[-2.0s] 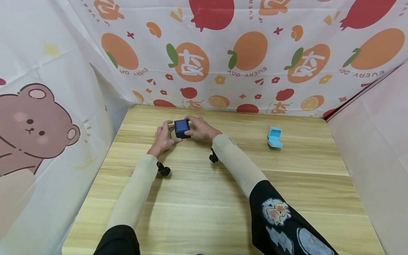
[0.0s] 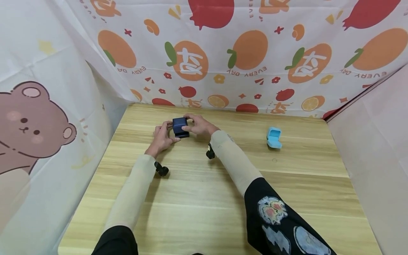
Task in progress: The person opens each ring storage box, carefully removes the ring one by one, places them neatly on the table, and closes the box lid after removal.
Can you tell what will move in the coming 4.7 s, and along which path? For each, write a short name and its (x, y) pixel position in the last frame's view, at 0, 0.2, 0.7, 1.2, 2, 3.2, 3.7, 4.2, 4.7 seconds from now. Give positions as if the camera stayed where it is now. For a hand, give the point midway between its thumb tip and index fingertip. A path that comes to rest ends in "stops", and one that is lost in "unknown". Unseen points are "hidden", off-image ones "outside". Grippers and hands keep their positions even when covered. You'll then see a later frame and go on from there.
right hand: (172, 121) (172, 121) (171, 120) (171, 119) (171, 116) (171, 114) (175, 111) (171, 107) (166, 114)

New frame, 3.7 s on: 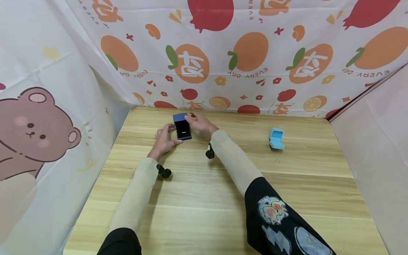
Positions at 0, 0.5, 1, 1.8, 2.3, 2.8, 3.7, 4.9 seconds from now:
right hand: (176, 113) (173, 109) (168, 116) (172, 129) stops

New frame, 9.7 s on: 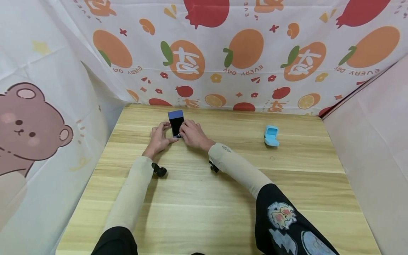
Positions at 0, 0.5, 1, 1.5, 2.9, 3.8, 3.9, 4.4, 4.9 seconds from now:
small silver ring: (178, 135) (179, 141) (179, 143) stops
left hand: (162, 130) (162, 131) (162, 130) (162, 130) (162, 131) (161, 132) (161, 132) (155, 132) (160, 118)
right hand: (170, 134) (169, 138) (170, 140) (170, 140) (169, 140) (173, 136) (173, 135) (174, 131) (177, 121)

